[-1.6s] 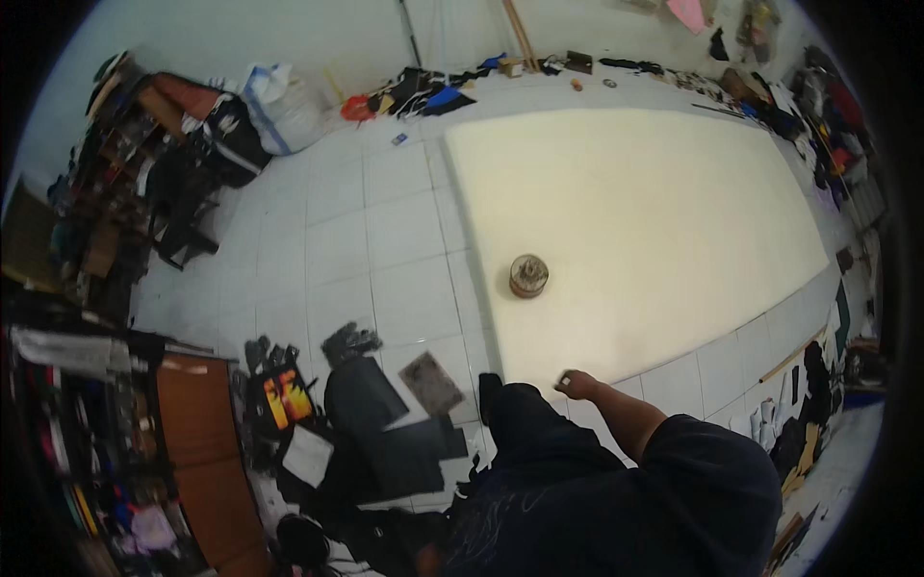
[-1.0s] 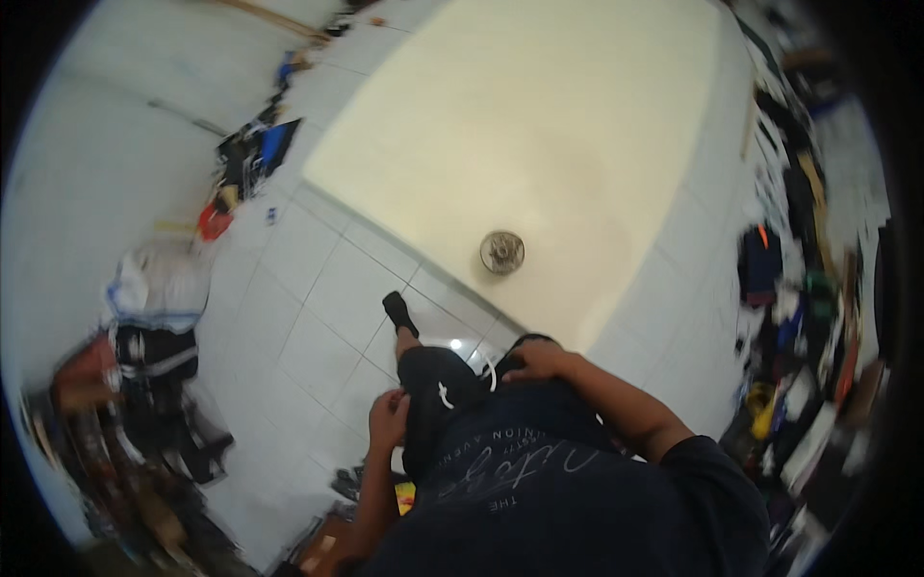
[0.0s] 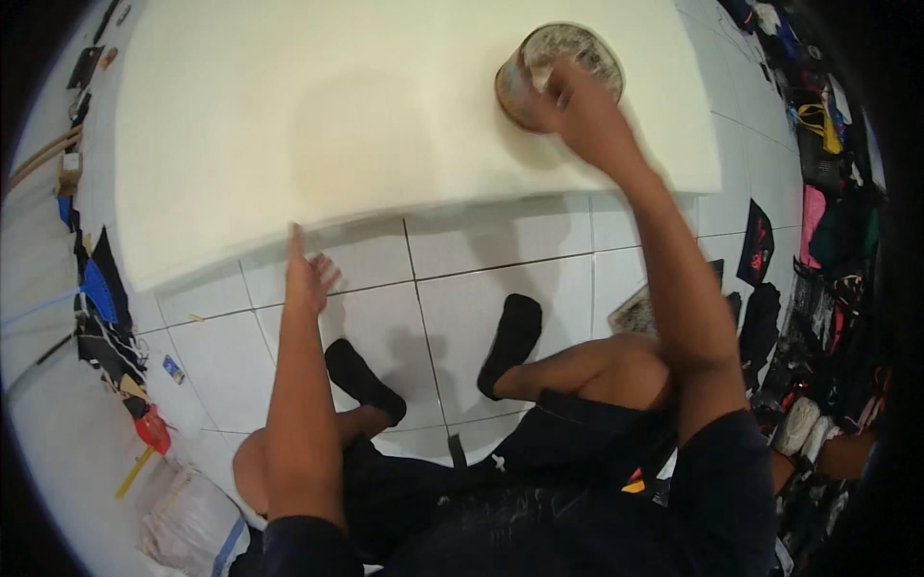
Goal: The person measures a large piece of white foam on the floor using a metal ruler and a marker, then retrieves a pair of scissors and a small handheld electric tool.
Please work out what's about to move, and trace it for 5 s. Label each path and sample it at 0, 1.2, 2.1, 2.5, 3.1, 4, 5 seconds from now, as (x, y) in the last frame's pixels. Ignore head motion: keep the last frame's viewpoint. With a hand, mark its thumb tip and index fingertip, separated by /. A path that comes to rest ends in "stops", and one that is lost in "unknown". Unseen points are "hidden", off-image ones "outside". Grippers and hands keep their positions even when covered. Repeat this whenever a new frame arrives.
round metal glue can: (557, 78) (506, 209) (453, 300) stops
large white foam sheet: (390, 79) (344, 128) outside (431, 15) (460, 26) (488, 27) (442, 23)
left hand: (295, 232)/(304, 247) (259, 227)/(279, 216) (228, 223)/(210, 247) (215, 215)/(221, 227) (170, 218)/(180, 213) (199, 235)/(207, 229) (189, 249)/(190, 241)
right hand: (528, 106)/(547, 92) (520, 208)/(539, 185) (530, 145)/(542, 137) (641, 170)/(652, 181) (669, 145)/(666, 152) (657, 172)/(651, 180) (649, 163)/(651, 173)

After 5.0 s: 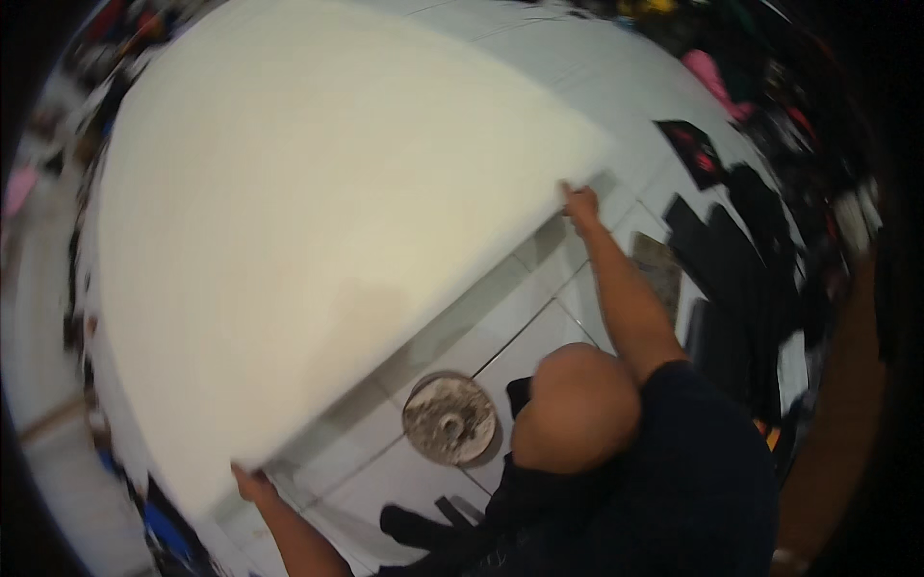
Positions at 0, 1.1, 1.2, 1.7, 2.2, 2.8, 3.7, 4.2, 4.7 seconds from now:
round metal glue can: (449, 418) (449, 418) (449, 418) (465, 408) (418, 384) (287, 243) (297, 232) stops
large white foam sheet: (310, 202) (227, 299) (229, 287) (293, 278) (237, 195) stops
left hand: (231, 458)/(230, 452) (249, 461)/(255, 459) (247, 453)/(254, 452) (243, 458)/(242, 469) (264, 408)/(235, 411) (271, 414)/(243, 416) outside (389, 87)/(350, 193) outside
right hand: (565, 185)/(576, 192) (498, 277)/(479, 258) (497, 279)/(479, 256) (500, 420)/(476, 404) (434, 369)/(433, 342) (274, 238)/(288, 214) (785, 472)/(785, 475) (837, 331)/(821, 352) (857, 313)/(850, 334)

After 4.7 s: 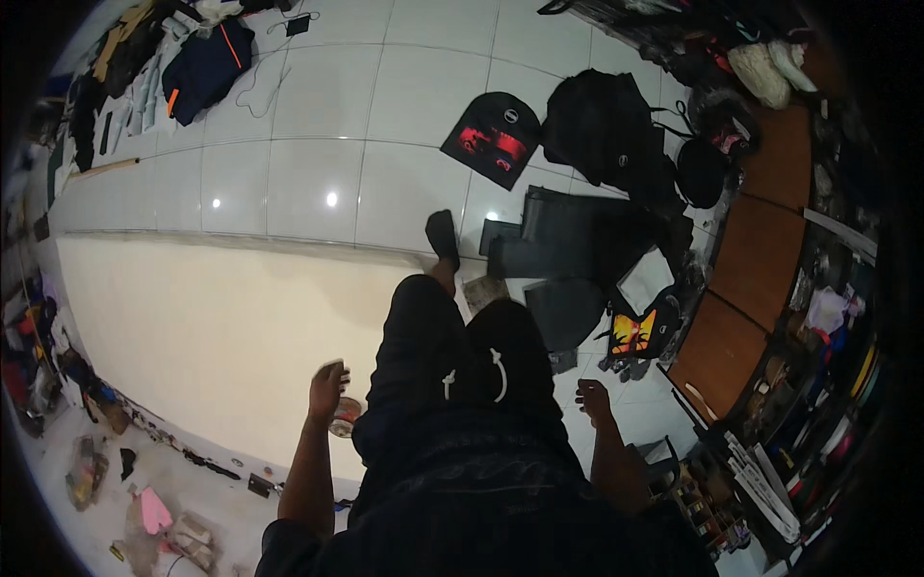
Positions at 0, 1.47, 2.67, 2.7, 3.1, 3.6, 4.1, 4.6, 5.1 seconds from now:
left hand: (338, 368)/(343, 368) (123, 301)/(131, 301) (51, 292)/(54, 292) (52, 289)/(56, 289) (54, 245)/(58, 244) (26, 268)/(29, 267) (33, 235)/(36, 232) (22, 238)/(24, 239) (21, 214)/(22, 210)
right hand: (579, 381)/(579, 383) (222, 63)/(232, 59) (89, 122)/(92, 119) (85, 123)/(88, 120) unknown

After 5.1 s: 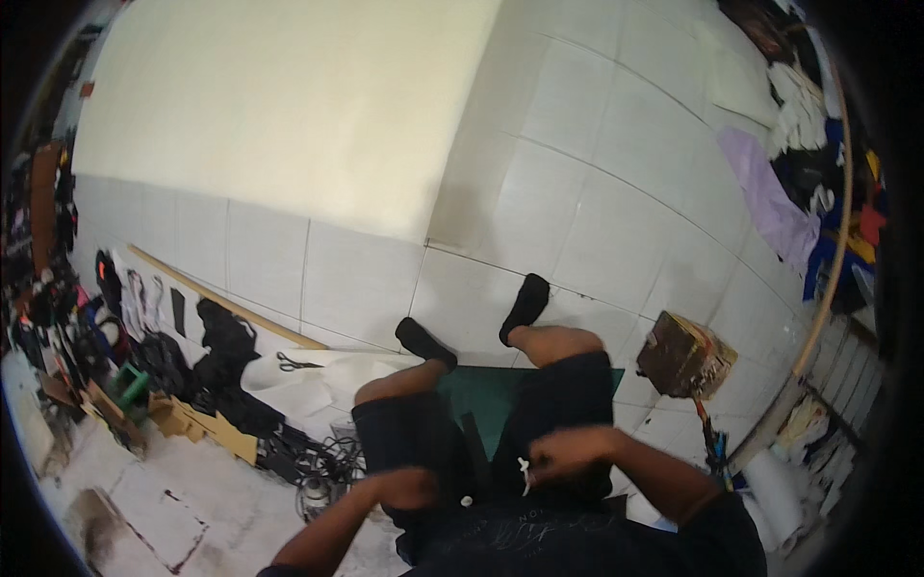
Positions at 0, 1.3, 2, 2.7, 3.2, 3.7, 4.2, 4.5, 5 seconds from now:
large white foam sheet: (260, 101) (324, 161) (319, 165) (318, 152) (299, 128) (328, 146) (319, 125) (315, 97) (311, 92)
left hand: (434, 484)/(435, 484) (394, 223)/(389, 217) (384, 211)/(379, 207) (402, 230)/(400, 222) (394, 218)/(392, 216) (405, 231)/(405, 224) (410, 233)/(409, 214) (409, 235)/(406, 214) (390, 203)/(367, 187)
right hand: (526, 465)/(543, 458) (437, 226)/(434, 214) (440, 226)/(434, 219) (447, 222)/(447, 212) (432, 154)/(441, 147) (440, 186)/(447, 188) (437, 194)/(449, 183) (433, 192)/(441, 180) (435, 191)/(439, 175)

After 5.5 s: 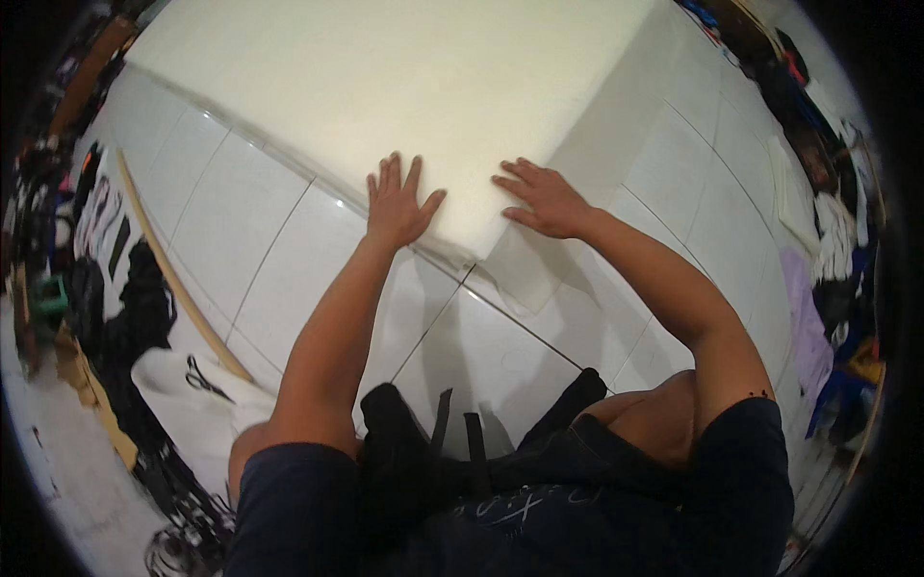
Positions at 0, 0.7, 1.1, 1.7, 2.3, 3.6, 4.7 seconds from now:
large white foam sheet: (397, 79) (417, 96) (369, 74) (373, 23) stops
left hand: (435, 186)/(409, 152) (428, 182)/(414, 210) (425, 189)/(425, 204) (375, 152)/(332, 152) (515, 197)/(498, 153) (484, 164)/(447, 131) (469, 162)/(430, 133)
right hand: (507, 212)/(498, 177) (602, 160)/(591, 105) (560, 370)/(562, 269) (559, 377)/(549, 311) (607, 392)/(591, 331) (627, 399)/(604, 343) (588, 389)/(568, 333)

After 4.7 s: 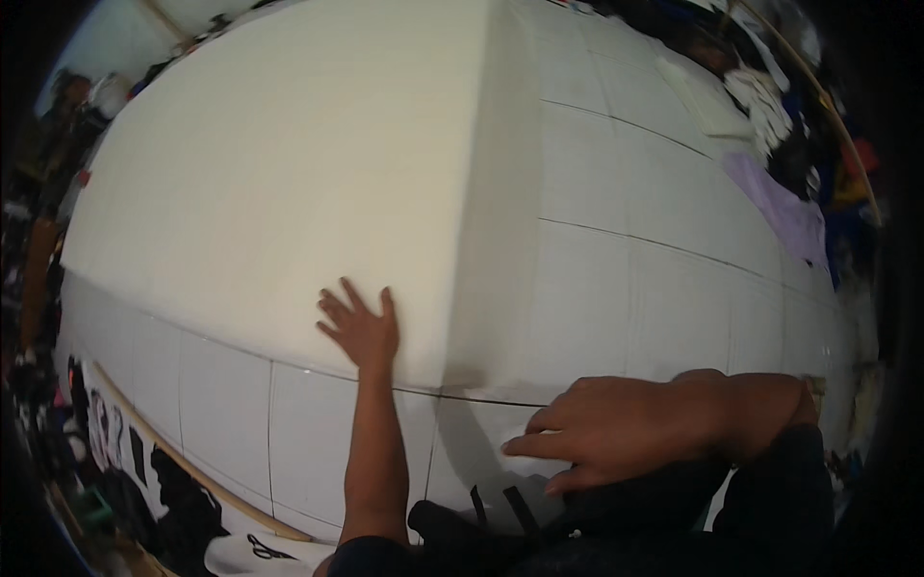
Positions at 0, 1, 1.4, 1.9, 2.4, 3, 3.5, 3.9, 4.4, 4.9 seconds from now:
large white foam sheet: (267, 180) (267, 180) (267, 180) (267, 180) (267, 180) (267, 180) (362, 26) (370, 24) (386, 27) (401, 34)
left hand: (382, 294)/(337, 283) outside/(311, 561) (497, 198)/(441, 263) outside outside outside (482, 0)/(474, 6) outside/(481, 2) outside/(477, 1) (489, 3)/(469, 4)
right hand: (552, 492)/(518, 450) (798, 374)/(782, 369) (854, 305)/(849, 323) (799, 144)/(800, 161) outside (520, 2)/(517, 7) (503, 1)/(506, 4) (517, 2)/(520, 3) (533, 7)/(533, 7) outside

